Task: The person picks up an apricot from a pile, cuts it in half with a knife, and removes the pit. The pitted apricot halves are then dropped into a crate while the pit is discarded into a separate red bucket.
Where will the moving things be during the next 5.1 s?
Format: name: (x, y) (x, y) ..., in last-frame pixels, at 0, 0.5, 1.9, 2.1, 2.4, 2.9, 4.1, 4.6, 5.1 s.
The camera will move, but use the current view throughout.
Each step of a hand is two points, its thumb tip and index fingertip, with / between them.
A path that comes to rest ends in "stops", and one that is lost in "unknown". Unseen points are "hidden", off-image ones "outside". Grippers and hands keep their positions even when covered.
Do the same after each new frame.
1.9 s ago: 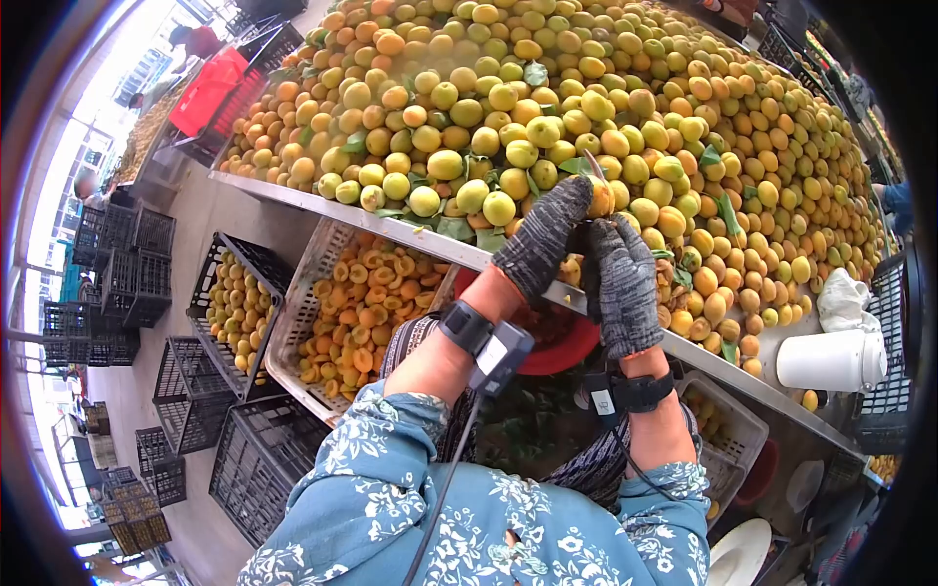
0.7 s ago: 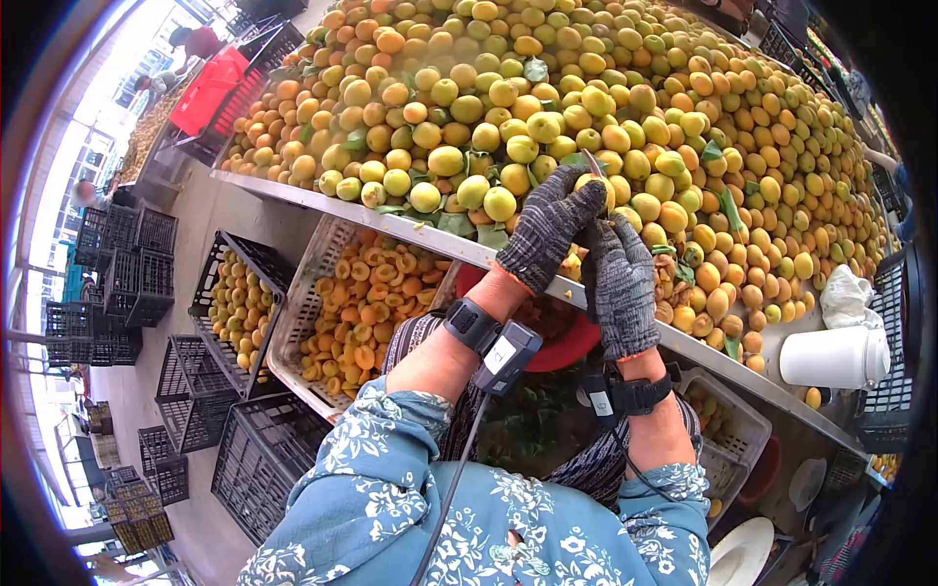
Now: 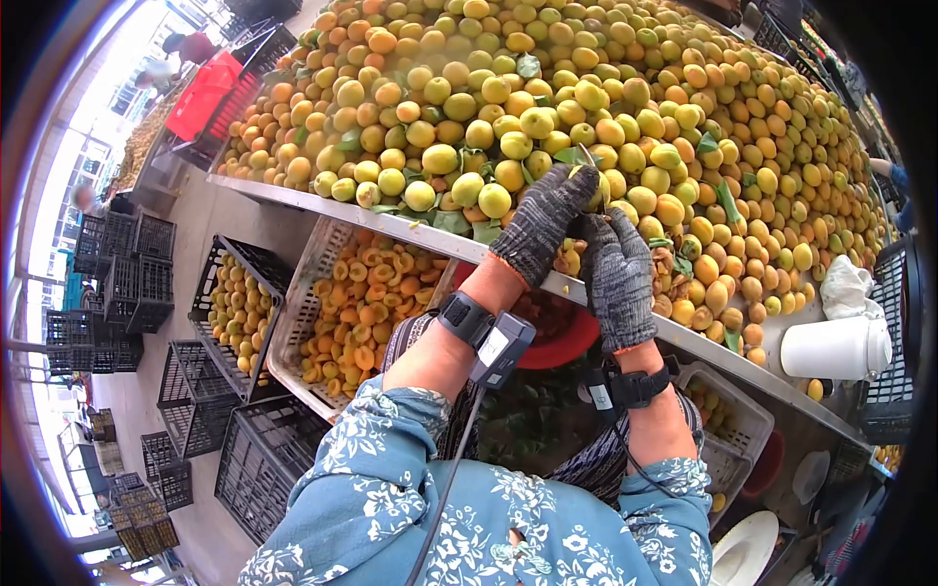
curved knife with red handle: (599, 193) (573, 202) (548, 196) (548, 190) (556, 192) (603, 184) (694, 194) (672, 186) (761, 196)
orange-yellow apricot: (591, 188) (572, 192) (551, 193) (553, 191) (558, 186) (580, 200) (567, 210) (593, 208) (607, 225)
left hand: (582, 196)/(594, 178) (574, 192)/(576, 170) (559, 177)/(562, 171) (556, 170)/(559, 166) (544, 159)/(552, 152) (571, 183)/(580, 175) (569, 216)/(581, 187) (586, 216)/(600, 193) (598, 235)/(604, 210)
right hand: (588, 226)/(587, 210) (568, 238)/(571, 211) (551, 232)/(563, 203) (554, 224)/(566, 202) (558, 226)/(551, 218) (574, 211)/(585, 175) (678, 203)/(667, 186) (623, 206)/(626, 174) (726, 187)/(713, 171)

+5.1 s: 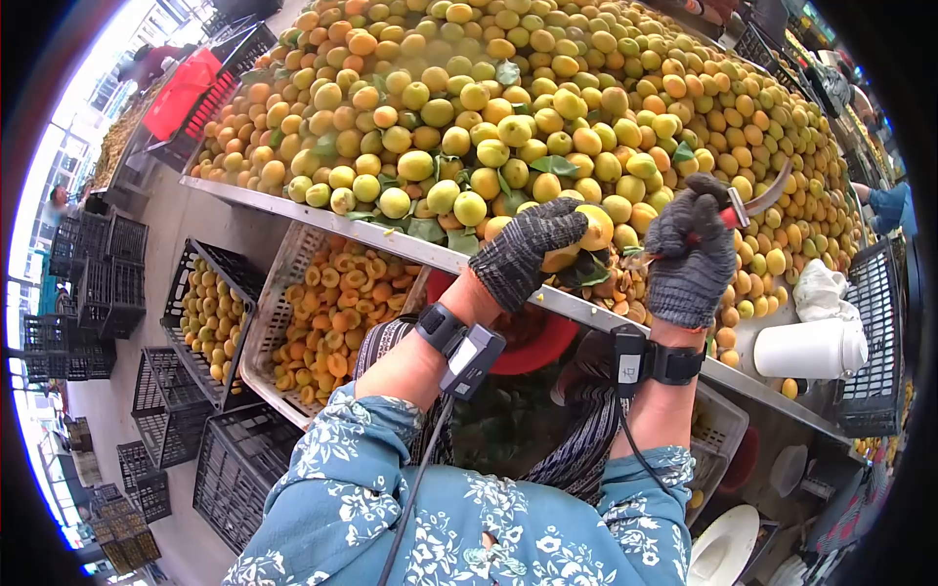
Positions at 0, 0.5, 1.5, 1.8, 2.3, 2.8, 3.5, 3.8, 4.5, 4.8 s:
curved knife with red handle: (739, 209) (742, 220) (714, 202) (705, 208) (708, 220) (705, 228) (711, 223) (714, 219) (616, 221) (580, 224)
orange-yellow apricot: (583, 234) (610, 263) (592, 267) (594, 268) (603, 277) (611, 284) (609, 270) (607, 274) (595, 278) (590, 280)
left hand: (575, 244)/(581, 219) (619, 288)/(631, 250) (595, 302)/(615, 284) (601, 305)/(612, 277) (613, 310)/(620, 266) (612, 302)/(626, 261) (631, 294)/(629, 246) (616, 289)/(623, 259) (593, 297)/(603, 267) (594, 288)/(605, 262)
right hand: (705, 201)/(692, 185) (702, 199)/(689, 187) (661, 192)/(655, 187) (652, 198)/(650, 192) (681, 207)/(662, 208) (680, 206)/(667, 214) (686, 211)/(673, 212) (685, 198)/(674, 207) (586, 208)/(594, 202) (568, 219)/(574, 213)

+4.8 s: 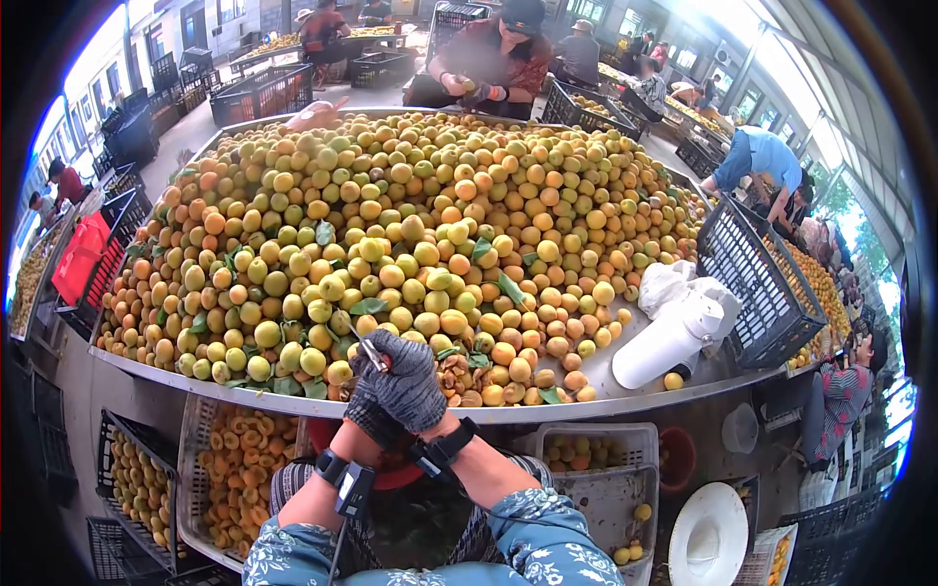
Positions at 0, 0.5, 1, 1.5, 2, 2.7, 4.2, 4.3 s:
curved knife with red handle: (372, 353) (436, 318) (424, 321) (376, 357) (477, 307) (382, 350) (403, 344) (375, 382)
orange-yellow apricot: (406, 389) (401, 393) (400, 395) (400, 384) (401, 374) hidden (333, 339) (296, 341)
left hand: (422, 393)/(424, 369) (421, 409)/(421, 377) (419, 403)/(423, 377) (415, 407)/(419, 380) (406, 375)/(405, 350) (384, 359)/(380, 338) (324, 333)/(331, 322) (274, 314)/(299, 316)
right hand: (362, 353)/(366, 347) (396, 322)/(400, 326) (387, 329)/(390, 328) (357, 363)/(362, 353) (432, 312)/(436, 310) (379, 361)/(382, 342) (387, 382)/(386, 375) (369, 414)/(368, 405)

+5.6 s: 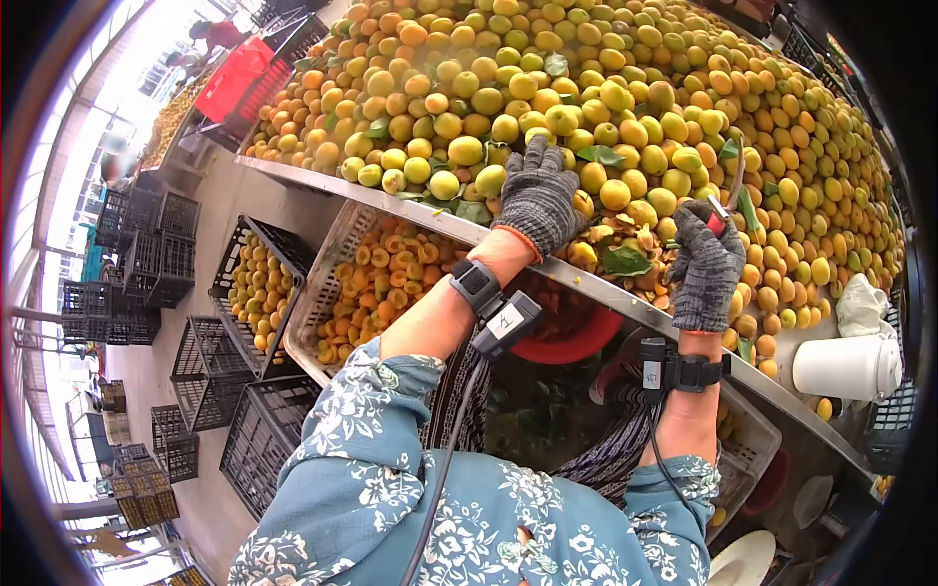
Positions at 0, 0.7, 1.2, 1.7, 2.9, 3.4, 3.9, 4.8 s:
curved knife with red handle: (720, 212) (617, 218) (598, 212) (593, 200) (598, 201) (598, 213) (606, 195) (611, 197)
yellow apricot: hidden (562, 154) (560, 158) (568, 160) (585, 175) (564, 151) (589, 168) (599, 173)
left hand: (583, 218)/(570, 178) (557, 163)/(569, 133) (567, 169)/(571, 139) (574, 159)/(579, 140) (566, 157)/(585, 150) (541, 132)/(567, 138) (590, 164)/(603, 158) (590, 163)/(608, 169)
right hand: (684, 208)/(688, 208) (626, 231)/(612, 221) (600, 224)/(593, 220) (587, 215)/(590, 202) (592, 223)/(589, 213) (591, 234)/(589, 230) (599, 212)/(593, 209) (600, 220)/(596, 211)

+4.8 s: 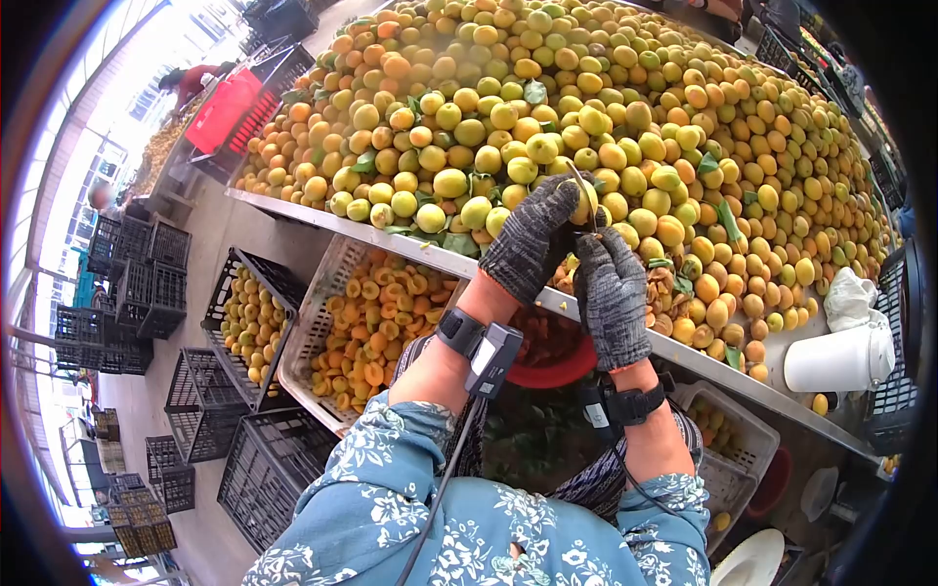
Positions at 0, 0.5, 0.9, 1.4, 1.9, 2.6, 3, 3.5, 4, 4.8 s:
curved knife with red handle: (591, 223) (586, 233) (593, 222) (573, 222) (564, 220) (656, 214) (633, 206) (665, 219) (692, 217) (760, 217)
yellow apricot: (577, 202) (567, 199) (579, 207) (566, 209) (560, 209) (550, 196) (597, 242) (604, 245) (612, 238) (621, 258)
left hand: (568, 192)/(586, 197) (539, 175)/(571, 189) (563, 187)/(588, 202) (558, 191)/(574, 192) (550, 191)/(564, 182) (536, 165)/(561, 190) (600, 212)/(623, 215) (591, 215)/(613, 217) (593, 243)/(610, 220) (635, 287)/(639, 251)
right hand: (580, 247)/(577, 237) (577, 252)/(570, 240) (584, 242)/(585, 234) (570, 248)/(580, 225) (557, 249)/(550, 225) (625, 231)/(630, 225) (596, 237)/(598, 209) (625, 241)/(619, 218) (658, 237)/(644, 202) (734, 199)/(712, 194)

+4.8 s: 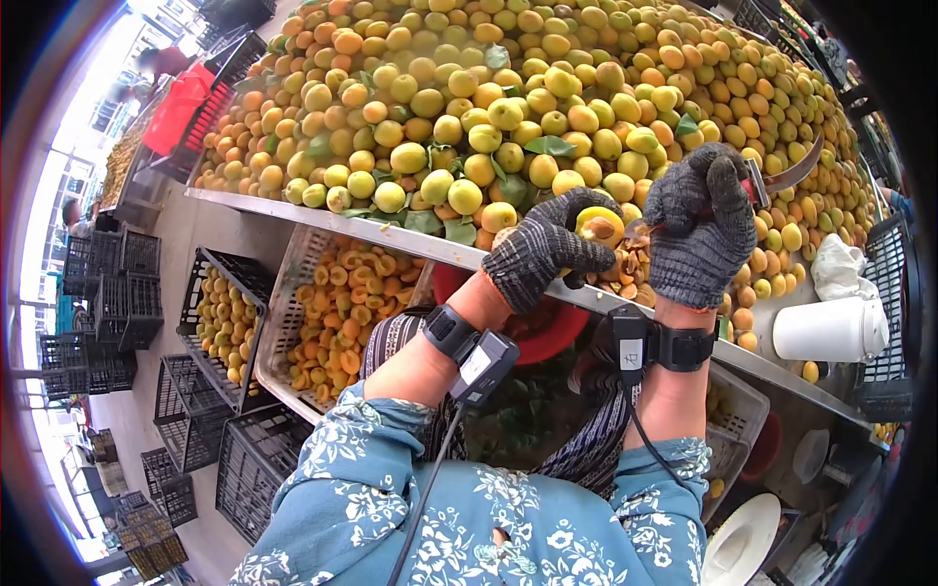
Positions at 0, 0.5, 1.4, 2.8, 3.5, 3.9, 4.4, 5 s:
curved knife with red handle: (756, 185) (744, 173) (680, 152) (696, 177) (746, 193) (754, 197) (742, 196) (743, 204)
yellow apricot: (598, 229) (599, 230) (576, 236) (592, 244) (601, 244) (607, 253) stops
left hand: (615, 261)/(617, 220) (624, 257)/(624, 223) (575, 274)/(605, 245) (609, 275)/(608, 220) (602, 242)/(614, 216) (618, 282)/(629, 238) (619, 295)/(633, 285) (628, 292)/(638, 286)
right hand: (727, 164)/(701, 157) (687, 155)/(678, 146) (625, 152)/(620, 146) (658, 164)/(643, 166) (712, 173)/(694, 167) (719, 172)/(698, 167) (685, 176)/(684, 168) (699, 180)/(690, 173)

